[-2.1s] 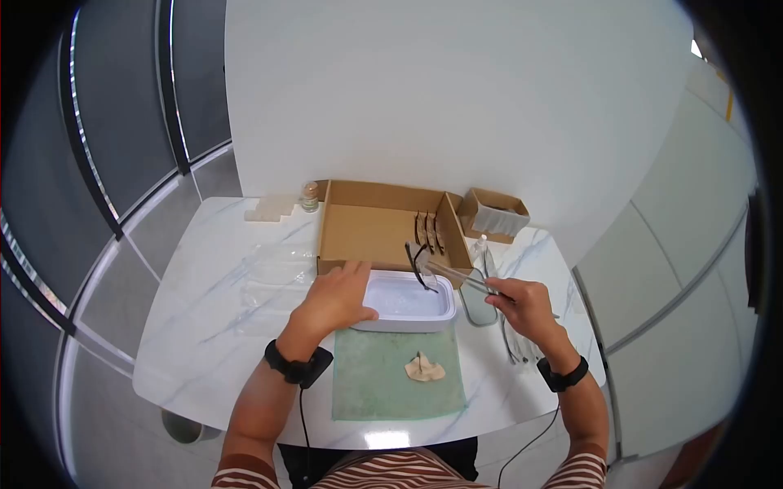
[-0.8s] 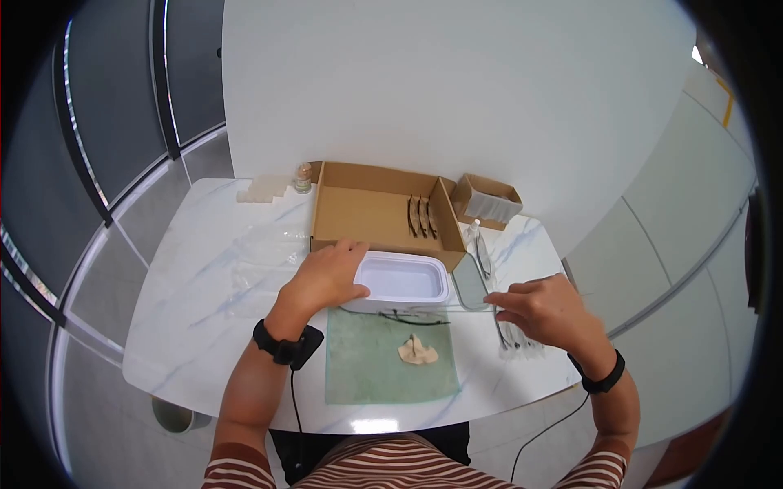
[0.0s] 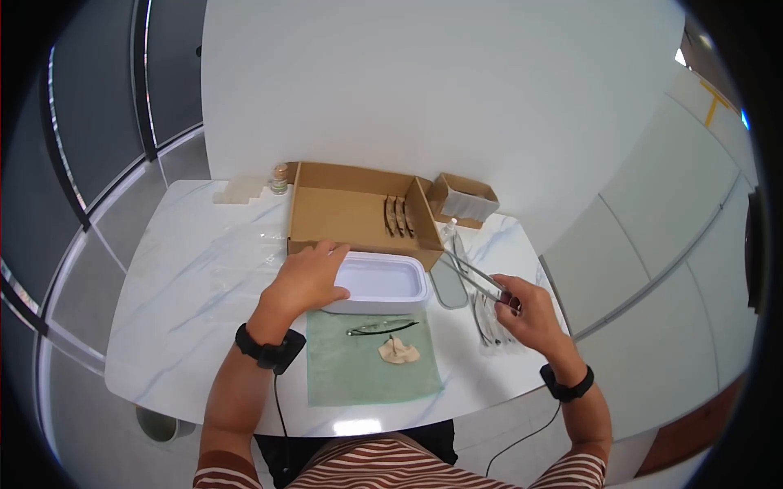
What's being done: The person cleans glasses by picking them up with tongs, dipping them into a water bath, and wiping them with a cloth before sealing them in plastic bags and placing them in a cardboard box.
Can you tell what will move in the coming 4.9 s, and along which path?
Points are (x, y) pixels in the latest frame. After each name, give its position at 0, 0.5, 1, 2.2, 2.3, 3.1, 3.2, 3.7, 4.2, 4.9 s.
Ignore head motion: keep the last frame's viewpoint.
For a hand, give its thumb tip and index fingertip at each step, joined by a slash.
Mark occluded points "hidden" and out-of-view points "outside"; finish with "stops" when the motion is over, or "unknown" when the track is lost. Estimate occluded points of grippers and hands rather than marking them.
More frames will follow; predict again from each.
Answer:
black-armed eyeglasses: (383, 328) (383, 328) (383, 328) (386, 357) (386, 359) (390, 363) (392, 361) (372, 346) (376, 343) (377, 341)
long metal tongs: (486, 282) (465, 308) (465, 301) stops
small beige wiping cloth: (399, 351) (399, 351) (399, 351) (401, 347) (386, 358) (435, 316) (437, 320) (387, 338) (400, 330) (409, 353)
left hand: (343, 295)/(343, 250) (345, 296)/(344, 251) (353, 288)/(352, 254) (387, 361)/(376, 357) (383, 368)/(371, 366) (393, 341)/(405, 338) (393, 343)/(405, 343) (369, 353)/(362, 346) (369, 354)/(359, 349) (348, 349)/(340, 344)
right hand: (496, 307)/(494, 281) (457, 315)/(466, 301) (439, 322)/(448, 307) (414, 359)/(410, 349) (400, 367)/(394, 359) (443, 325)/(441, 318) (445, 332)/(443, 324) (401, 346)/(396, 338) (409, 339)/(408, 335) (407, 346)/(402, 336)

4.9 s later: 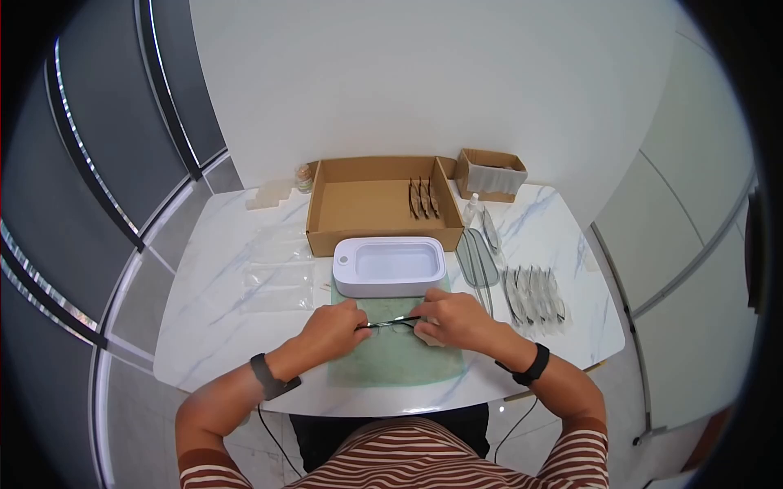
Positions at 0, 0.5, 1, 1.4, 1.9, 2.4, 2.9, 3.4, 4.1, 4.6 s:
black-armed eyeglasses: (391, 323) (380, 331) (394, 318) (393, 300) (415, 268) (398, 244) (417, 253) (418, 267) (452, 270) (455, 275)
small beige wiping cloth: (426, 335) (433, 333) (440, 332) (428, 334) (428, 334) (420, 320) (416, 293) (479, 253) (449, 291) (495, 244)
left hand: (367, 332)/(360, 328) (357, 334)/(360, 332) (361, 326)/(361, 320) (357, 308)/(354, 303) (399, 257)/(397, 254) (391, 236)/(386, 232) (405, 251)/(401, 244) (409, 261)/(407, 255) (435, 284)/(440, 271) (432, 290)/(436, 276)
right hand: (422, 328)/(418, 317) (402, 327)/(403, 324) (436, 301)/(435, 299) (441, 290)/(435, 291) (447, 311)/(442, 292) (424, 333)/(420, 324) (426, 293)/(421, 284) (486, 253)/(487, 248) (456, 279)/(449, 274) (515, 243)/(503, 227)

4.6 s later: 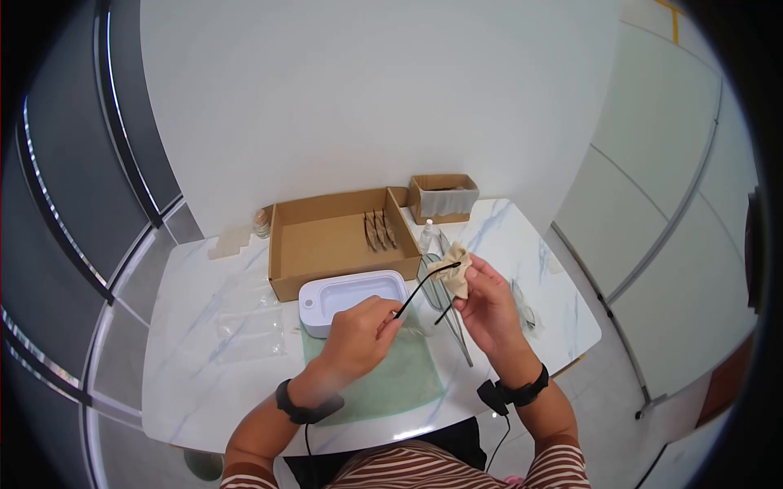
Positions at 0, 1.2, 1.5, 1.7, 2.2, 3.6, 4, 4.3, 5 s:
black-armed eyeglasses: (417, 306) (356, 356) (357, 353) (360, 355) (358, 356) (341, 370) (348, 370) (345, 341) (373, 355)
small beige wiping cloth: (451, 271) (364, 347) (344, 369) (344, 372) (406, 371) (383, 367) (382, 367) (403, 328) (375, 314)
left hand: (397, 324)/(399, 310) (333, 383)/(329, 379) (332, 383)/(329, 378) (333, 384)/(329, 377) (319, 368)/(328, 358) (301, 357)/(304, 348) (332, 374)/(330, 367) (336, 357)/(334, 354) (371, 366)/(378, 371)
right hand: (471, 268)/(458, 253) (385, 363)/(372, 355) (365, 386)/(348, 376) (362, 392)/(348, 384) (405, 375)/(399, 354) (369, 370)/(370, 364) (372, 369)/(373, 356) (403, 334)/(401, 314) (390, 328)/(383, 314)

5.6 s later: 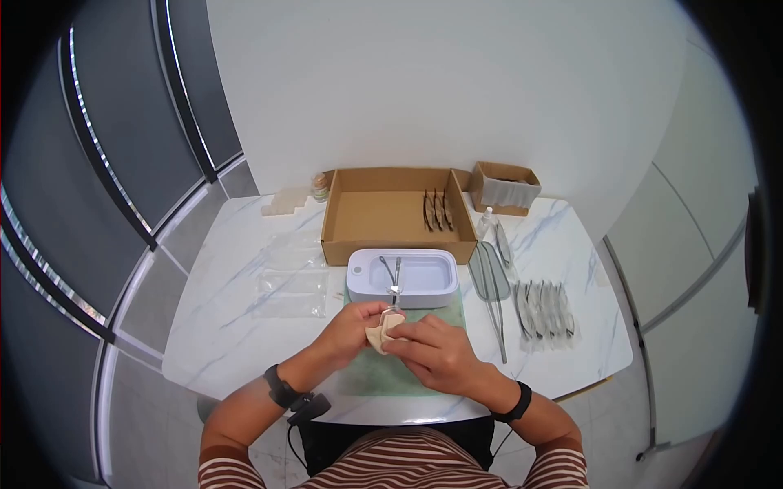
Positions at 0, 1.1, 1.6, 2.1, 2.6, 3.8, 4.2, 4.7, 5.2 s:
black-armed eyeglasses: (394, 297) (403, 319) (382, 240) (407, 198) (417, 212) hidden (418, 210) stops
small beige wiping cloth: (384, 333) (441, 283) (425, 342) stops
black-armed eyeglasses: (503, 243) (503, 243) (503, 243) (503, 243) (503, 243) (503, 243) (505, 245) (522, 214) (428, 221)
clear plastic bag: (503, 243) (503, 243) (503, 243) (503, 243) (503, 243) (503, 243) (505, 245) (525, 217) (438, 219)
left hand: (389, 314)/(400, 315) (399, 338)/(406, 342) (377, 255)/(379, 255) (403, 206)/(400, 206) (414, 221)/(413, 226) (456, 203)/(458, 206) (513, 224)/(508, 238) (509, 212)/(500, 220) (407, 190)/(413, 198)
right hand: (403, 353)/(387, 345) (457, 294)/(452, 282) (462, 309)/(454, 300) (455, 211)/(449, 211) (448, 220)/(444, 218) (510, 251)/(526, 253) (502, 250)/(518, 248) (531, 222)/(537, 227) (478, 225)/(471, 223)

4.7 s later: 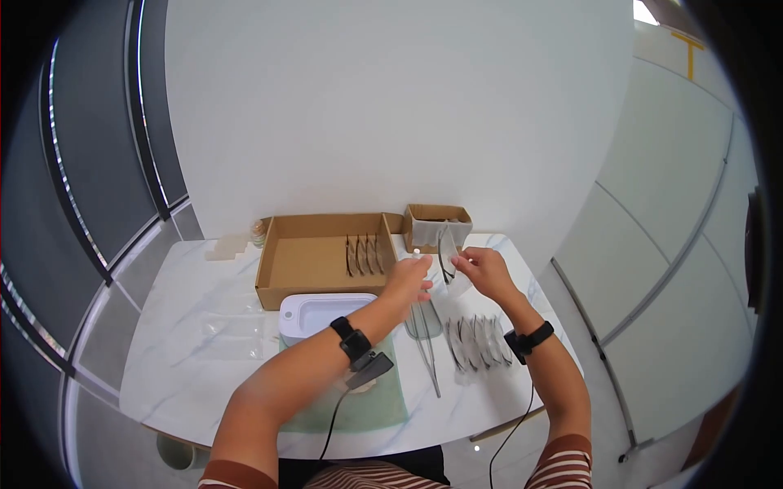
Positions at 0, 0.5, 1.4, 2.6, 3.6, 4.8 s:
black-armed eyeglasses: (445, 254) (341, 271) (274, 257) (293, 263) (336, 309) (337, 323)
clear plastic bag: (449, 257) (351, 268) (284, 256) (297, 258) (243, 246) (232, 339)
left hand: (431, 254)/(425, 261) (320, 243)/(327, 249) (247, 240)/(255, 246) (254, 245)/(265, 247) (189, 243)/(202, 243) (191, 321)/(194, 326)
right hand: (455, 262)/(462, 266) (383, 274)/(380, 271) (325, 288)/(317, 275) (332, 286)/(332, 277) (367, 306)/(367, 298) (342, 292)/(336, 285)

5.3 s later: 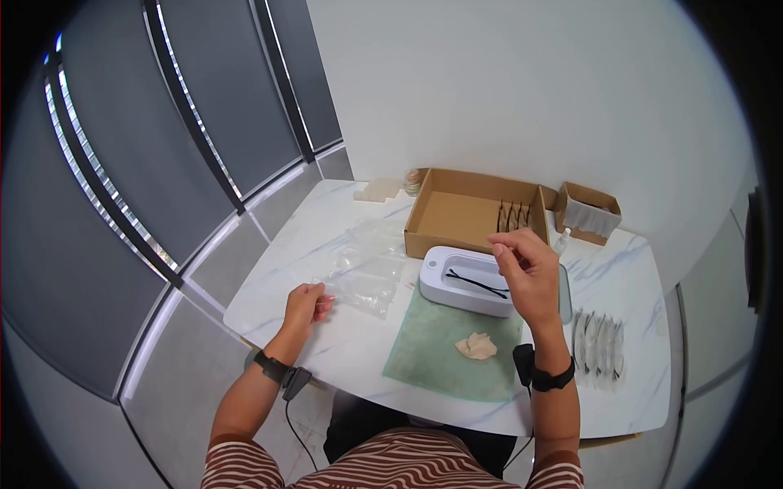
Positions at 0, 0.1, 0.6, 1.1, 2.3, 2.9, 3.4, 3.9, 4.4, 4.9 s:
long metal tongs: (555, 303) (555, 303) (555, 303) (555, 303) (555, 303) (553, 324) (578, 302) (536, 275) stops
clear plastic bag: (360, 293) (359, 295) (344, 302) stops
left hand: (321, 284)/(323, 292) (322, 287)/(322, 294) (316, 297)/(311, 299) (320, 273)/(317, 277) (430, 291)/(430, 266) (410, 193)/(413, 205) (433, 221)/(430, 212) (434, 284)/(437, 253) (435, 285)/(439, 251) (434, 286)/(441, 249)
right hand: (497, 247)/(493, 240) (499, 247)/(494, 240) (499, 247)/(494, 238) (512, 245)/(506, 240) (516, 283)/(513, 278) (546, 329)/(561, 304) (576, 312)/(590, 278) (539, 285)/(531, 269) stops

